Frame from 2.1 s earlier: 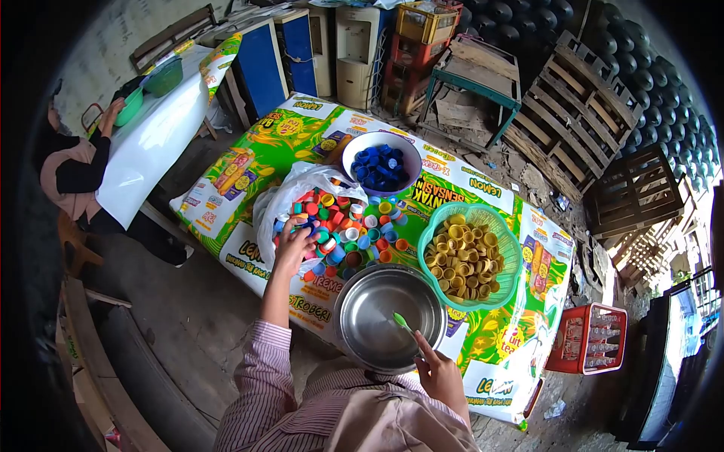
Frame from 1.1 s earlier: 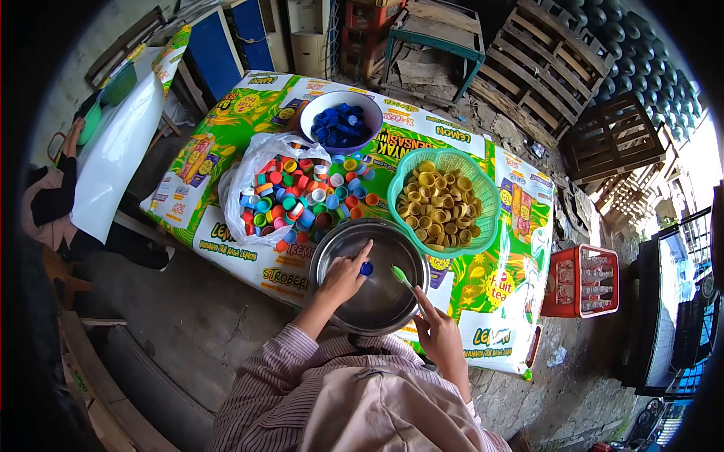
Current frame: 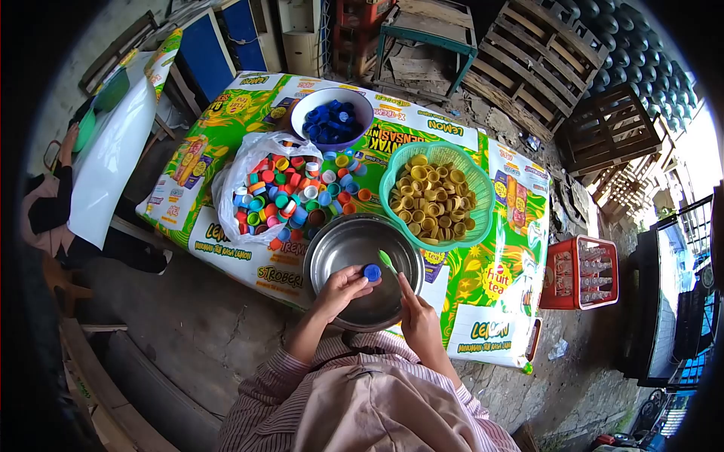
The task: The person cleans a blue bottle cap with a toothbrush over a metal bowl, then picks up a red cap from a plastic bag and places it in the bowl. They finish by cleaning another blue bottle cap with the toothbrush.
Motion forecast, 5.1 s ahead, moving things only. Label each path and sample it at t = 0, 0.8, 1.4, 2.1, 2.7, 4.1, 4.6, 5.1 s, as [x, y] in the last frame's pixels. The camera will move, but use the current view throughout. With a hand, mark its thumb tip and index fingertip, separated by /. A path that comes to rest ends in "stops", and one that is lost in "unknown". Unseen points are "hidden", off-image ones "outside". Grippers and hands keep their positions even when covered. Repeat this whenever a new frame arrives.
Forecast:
blue bottle cap: [372, 272] [368, 271] [364, 267] [374, 270] [368, 263] [366, 263] [363, 262] [359, 264]
left hand: [365, 276]/[373, 267] [362, 276]/[370, 262] [366, 272]/[355, 241] [370, 272]/[373, 258] [369, 268]/[368, 250] [368, 268]/[349, 219] [373, 270]/[353, 211] [365, 270]/[344, 210]

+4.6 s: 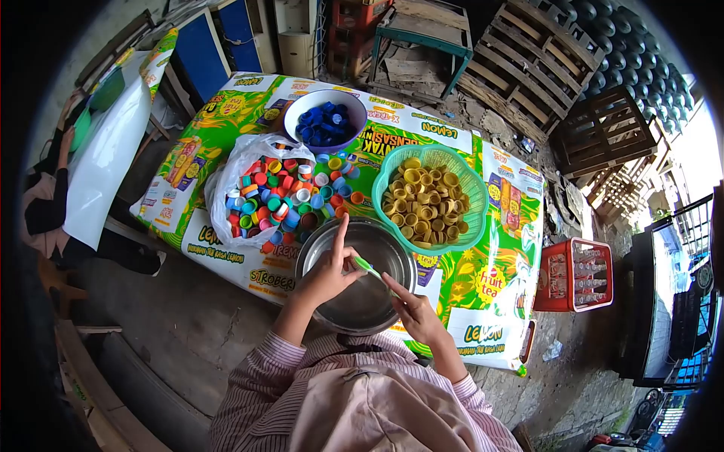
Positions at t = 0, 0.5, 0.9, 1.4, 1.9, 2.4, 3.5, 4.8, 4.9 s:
blue bottle cap: [355, 267] [351, 268] [360, 268] [354, 255] [354, 256] [352, 268] [361, 264] [351, 194] [344, 143]
left hand: [365, 274]/[345, 215] [357, 274]/[335, 214] [361, 274]/[345, 218] [356, 266]/[336, 224] [344, 259]/[349, 240] [339, 266]/[352, 255] [345, 260]/[361, 254] [350, 191]/[355, 184] [339, 139]/[345, 133]

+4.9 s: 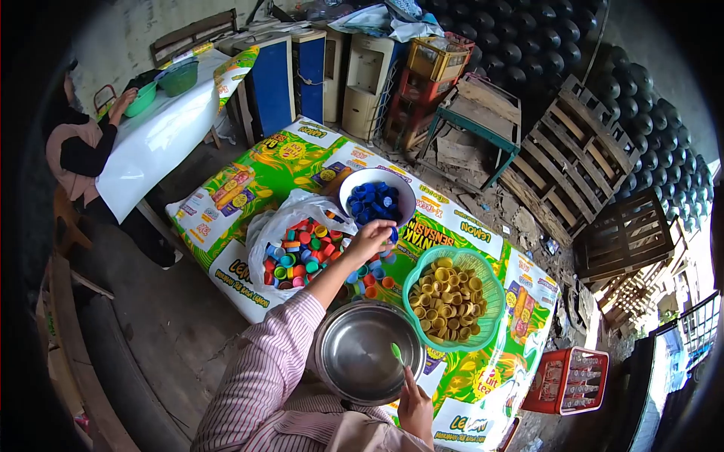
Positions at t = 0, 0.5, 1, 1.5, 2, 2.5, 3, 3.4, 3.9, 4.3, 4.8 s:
green and white toothbrush: [402, 363] [399, 368] [400, 370] [398, 371] [398, 370] [406, 368] [402, 365] [401, 363] [392, 364] [382, 365] [382, 368]
blue bottle cap: hidden hidden hidden hidden [324, 235] [371, 345] [368, 344] [377, 343] [376, 350] [378, 356] [372, 352]
left hand: [389, 229]/[395, 224] [314, 237]/[312, 233] [330, 238]/[318, 215] [335, 241]/[321, 228] [322, 236]/[308, 219] [367, 355]/[380, 339] [366, 349]/[384, 323] [373, 351]/[387, 330] [369, 349]/[378, 345] [369, 355]/[378, 349] [363, 352]/[371, 344]
right hand: [404, 390]/[409, 368] [403, 397]/[404, 376] [405, 400]/[407, 377] [404, 400]/[404, 379] [401, 398]/[407, 377] [404, 395]/[413, 373] [401, 393]/[410, 371] [402, 391]/[409, 369] [391, 391]/[398, 369] [385, 395]/[388, 372] [383, 397]/[389, 376]

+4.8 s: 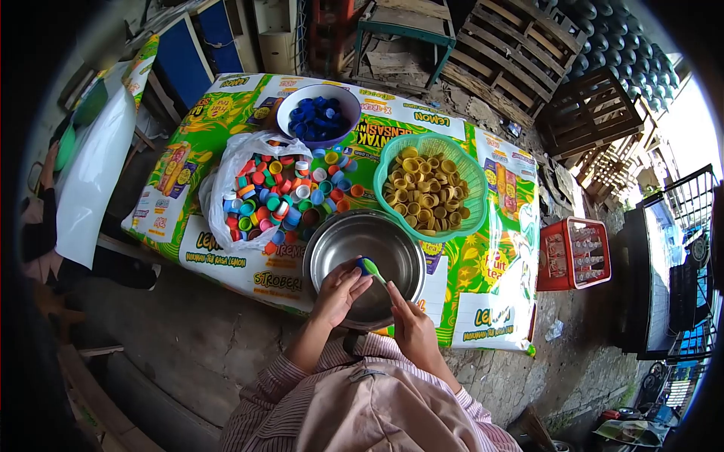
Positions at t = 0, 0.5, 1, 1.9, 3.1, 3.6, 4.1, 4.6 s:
green and white toothbrush: [381, 279] [401, 270] [402, 270] [396, 269] [389, 267] [397, 263] [389, 264] [382, 269]
left hand: [356, 270]/[361, 259] [363, 273]/[368, 262] [363, 265]/[364, 256] [374, 268]/[373, 262] [373, 277]/[370, 268] [370, 270]/[366, 259] [373, 273]/[371, 262] [377, 272]/[372, 262]
right hand: [395, 312]/[392, 285] [408, 303]/[410, 274] [414, 299]/[412, 268] [416, 299]/[407, 269] [412, 292]/[399, 265] [417, 289]/[406, 260] [412, 289]/[398, 261] [407, 292]/[393, 264]

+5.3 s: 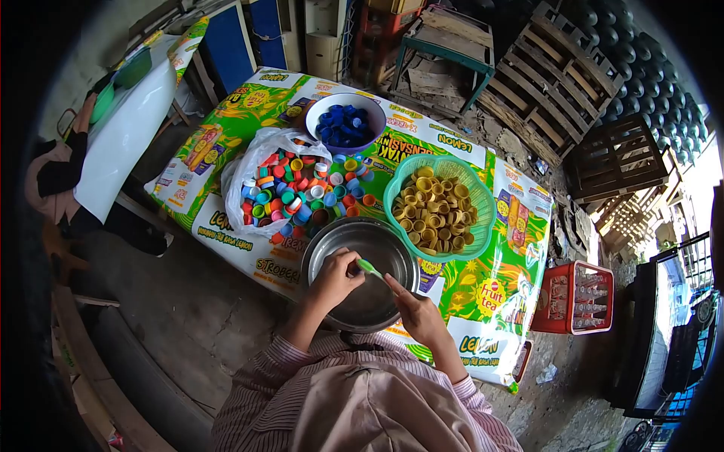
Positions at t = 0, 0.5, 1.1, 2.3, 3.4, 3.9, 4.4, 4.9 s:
green and white toothbrush: [378, 275] [387, 273] [382, 277] [394, 272] [391, 278] [391, 280] [401, 281] [394, 282]
blue bottle cap: [359, 267] [360, 268] [356, 269] [357, 236] hidden hidden hidden hidden
blue bottle cap: hidden hidden hidden hidden hidden [274, 169] [360, 276] [356, 273]
left hand: [362, 275]/[359, 265] [363, 274]/[359, 265] [360, 273]/[354, 268] [357, 242]/[355, 234] [278, 186]/[273, 168] [277, 177]/[273, 160] [359, 286]/[360, 267] [358, 282]/[363, 255]
right hand: [398, 302]/[391, 274] [399, 304]/[397, 274] [395, 309]/[394, 278] [404, 306]/[404, 276] [399, 310]/[401, 281] [400, 313]/[400, 284] [406, 313]/[409, 284] [398, 318]/[403, 285]

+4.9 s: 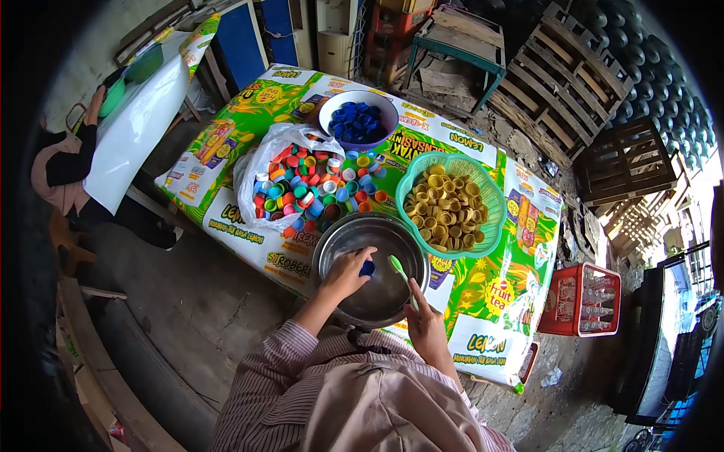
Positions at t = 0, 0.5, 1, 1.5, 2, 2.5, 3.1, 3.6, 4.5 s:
green and white toothbrush: [405, 277] [406, 275] [400, 266] [396, 266] [398, 271] [396, 264] [396, 273] [390, 272] [396, 276]
blue bottle cap: [366, 268] [369, 264] [375, 263] [378, 268] [373, 264] [382, 269] [376, 268] [381, 276] [374, 269]
left hand: [368, 277]/[374, 250] [370, 273]/[374, 252] [370, 264]/[377, 261] [372, 268]/[379, 258] [368, 261]/[371, 254] [380, 271]/[383, 264] [381, 276]/[382, 269] [386, 284]/[386, 276] [377, 276]/[375, 266]
right hand: [408, 313]/[414, 280] [409, 310]/[415, 279] [409, 298]/[409, 270] [405, 298]/[407, 268] [409, 301]/[408, 272] [408, 295]/[407, 265] [409, 301]/[405, 272] [406, 300]/[401, 273] [408, 307]/[406, 276]

